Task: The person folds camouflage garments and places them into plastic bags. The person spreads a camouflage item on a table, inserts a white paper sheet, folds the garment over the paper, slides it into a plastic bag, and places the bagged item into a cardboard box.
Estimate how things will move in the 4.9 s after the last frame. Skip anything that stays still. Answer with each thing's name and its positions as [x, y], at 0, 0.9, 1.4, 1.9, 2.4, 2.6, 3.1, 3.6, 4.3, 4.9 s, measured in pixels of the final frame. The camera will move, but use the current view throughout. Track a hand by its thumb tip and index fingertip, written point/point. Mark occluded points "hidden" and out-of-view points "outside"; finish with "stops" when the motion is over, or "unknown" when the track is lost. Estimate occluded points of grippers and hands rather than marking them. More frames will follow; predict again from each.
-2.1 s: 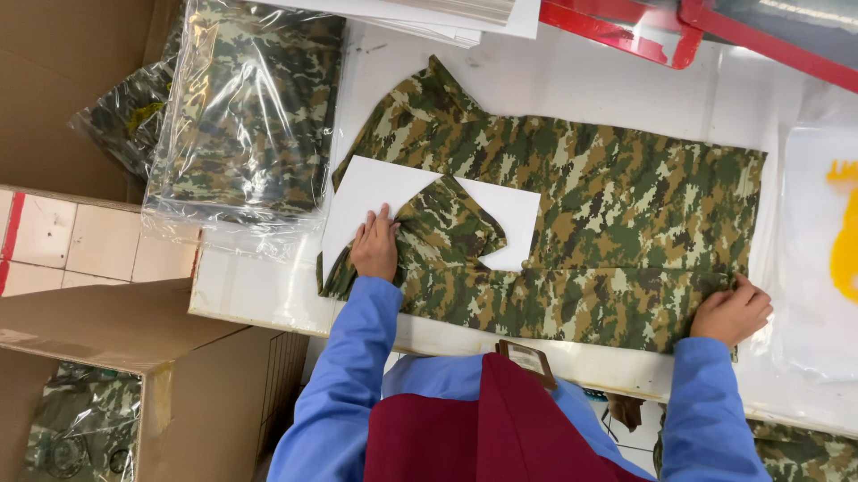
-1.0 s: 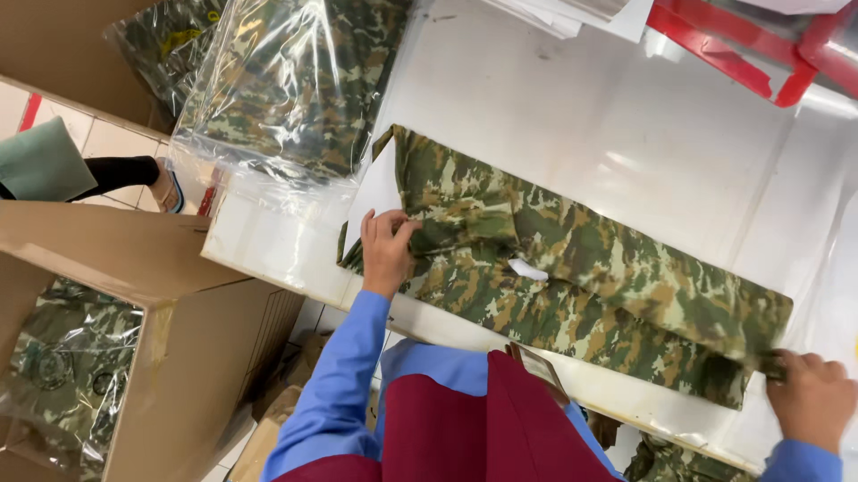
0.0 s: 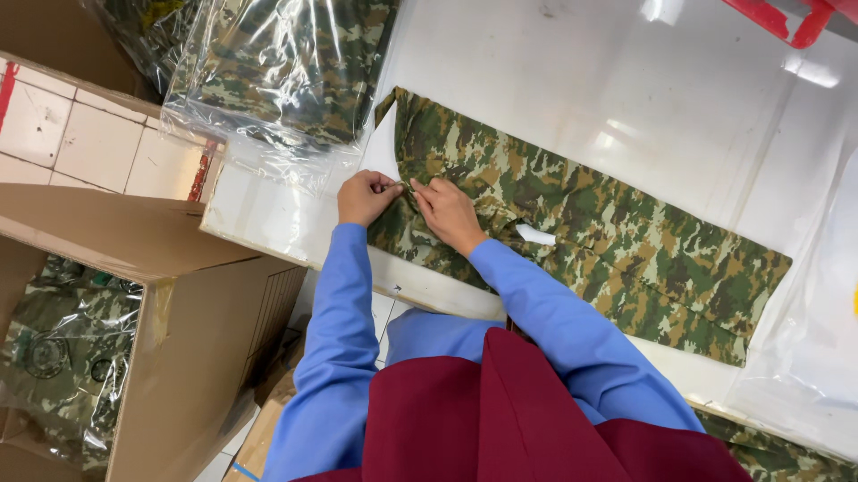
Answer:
camouflage T-shirt: [576, 234] [545, 235] [545, 228] [585, 229] [578, 220] [574, 211] [571, 217] [580, 222] [589, 243] [535, 214]
small clear plastic clip: hidden hidden hidden [474, 168] [392, 177] [389, 181] hidden hidden [399, 174] [399, 174]
left hand: [405, 197]/[396, 193] [397, 190]/[382, 190] [390, 195]/[373, 195] [398, 190]/[391, 192] [397, 190]/[389, 191] [397, 190]/[388, 192] [391, 184]/[387, 190] [388, 183]/[387, 191] [394, 188]/[385, 187] [377, 194]/[343, 173]
right hand: [414, 197]/[415, 203] [682, 213]/[693, 192] [802, 202]/[829, 201] [486, 177]/[474, 163] [390, 162]/[383, 170] [385, 169]/[379, 174] [371, 172]/[381, 176] [394, 178]/[352, 168] [463, 231]/[459, 184] [637, 230]/[668, 218]

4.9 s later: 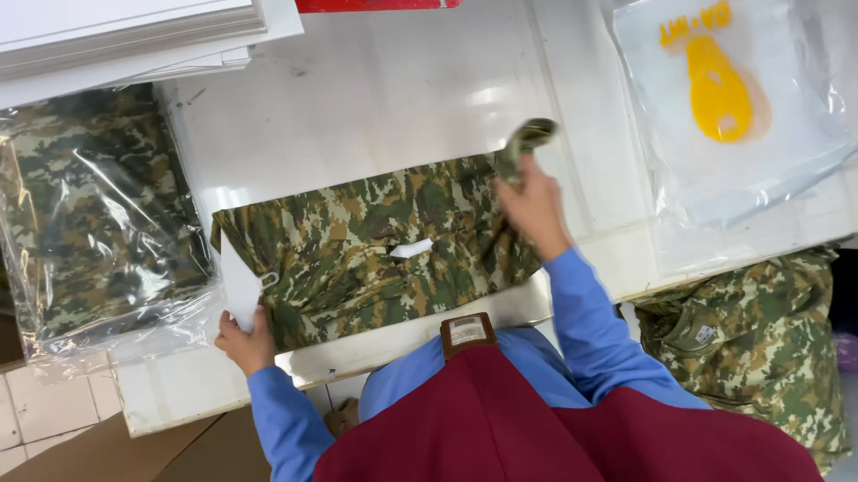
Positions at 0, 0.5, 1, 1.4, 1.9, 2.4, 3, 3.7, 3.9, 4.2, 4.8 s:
camouflage T-shirt: [395, 241] [374, 179] [400, 140] [404, 161] [415, 172] [435, 190] stops
white paper sheet: [326, 265] [368, 199] [404, 161] hidden hidden hidden hidden hidden hidden hidden hidden
clear plastic bag with yellow emblem: [727, 114] [727, 114] [727, 114] [727, 114] [718, 102] [722, 104] [447, 182] [455, 191] [395, 217] [411, 192] [376, 195]
small clear plastic clip: [268, 280] [341, 253] [409, 228] hidden hidden hidden hidden hidden hidden hidden hidden
left hand: [261, 310]/[221, 314] [376, 313]/[343, 311] [351, 207]/[348, 213] [359, 269]/[349, 278] unknown
right hand: [473, 206]/[495, 176] [466, 208]/[444, 188] [445, 201]/[453, 205] [468, 253]/[478, 252] [682, 167]/[694, 172] [625, 126]/[623, 138] [396, 281]/[400, 278] [413, 280]/[413, 276] [470, 268]/[467, 269] [410, 287]/[423, 282] [479, 254]/[459, 239]

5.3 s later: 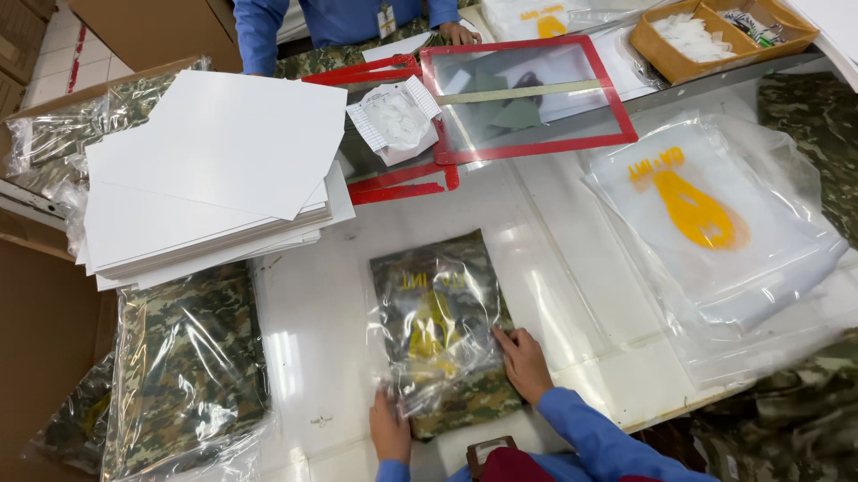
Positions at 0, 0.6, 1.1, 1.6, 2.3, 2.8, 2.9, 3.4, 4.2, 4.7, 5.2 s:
camouflage T-shirt: [446, 332] [446, 332] [446, 332] [446, 332] [446, 332] [468, 334] [471, 333] [459, 347] [462, 360] [447, 331] outside
clear plastic bag with yellow emblem: [432, 335] [392, 266] [401, 225] [401, 232] [407, 241] [389, 252] [382, 256] [408, 247] [452, 325] [446, 333] outside
left hand: [403, 406]/[384, 384] [354, 346]/[315, 333] [372, 269]/[359, 251] [367, 300]/[352, 278] [388, 339]/[377, 308] [441, 300]/[440, 264] [443, 278]/[452, 253] [478, 285]/[486, 272] [413, 457]/[421, 421] [394, 420]/[393, 391] outside
right hand: [508, 355]/[494, 328] [512, 268]/[493, 249] [476, 232]/[478, 207] [469, 246]/[470, 221] [477, 256]/[477, 233] [499, 275]/[509, 260] [496, 275]/[500, 258] [479, 285]/[493, 250] [550, 404]/[540, 400] [547, 378]/[543, 372] [424, 326]/[412, 334]

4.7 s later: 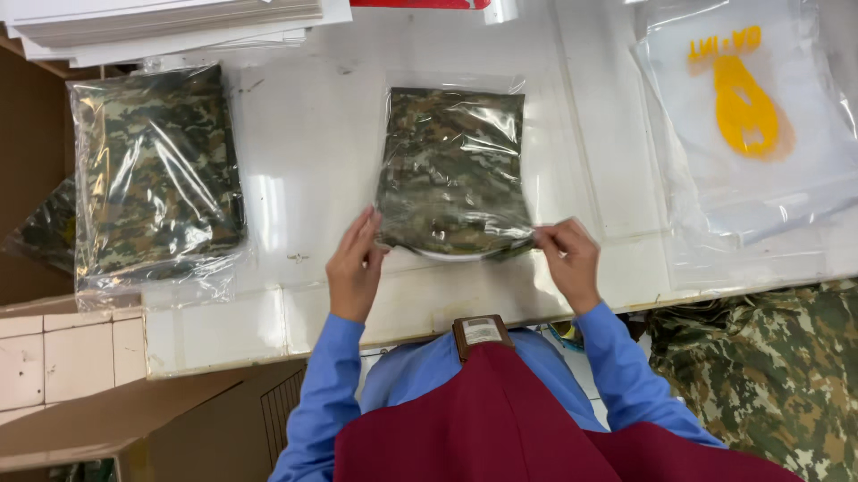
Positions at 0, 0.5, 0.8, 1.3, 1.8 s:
camouflage T-shirt: [452, 171] [357, 293] [21, 169] [119, 195] [119, 195]
clear plastic bag with yellow emblem: [452, 167] [340, 310] outside [130, 207] [135, 201]
left hand: [378, 258]/[381, 228] [117, 280]/[127, 265] outside [135, 328]/[133, 302] [249, 369]/[225, 357]
right hand: [541, 249]/[538, 242] [434, 127]/[419, 129] [186, 88]/[122, 94] [251, 258]/[273, 226] [214, 250]/[221, 244]

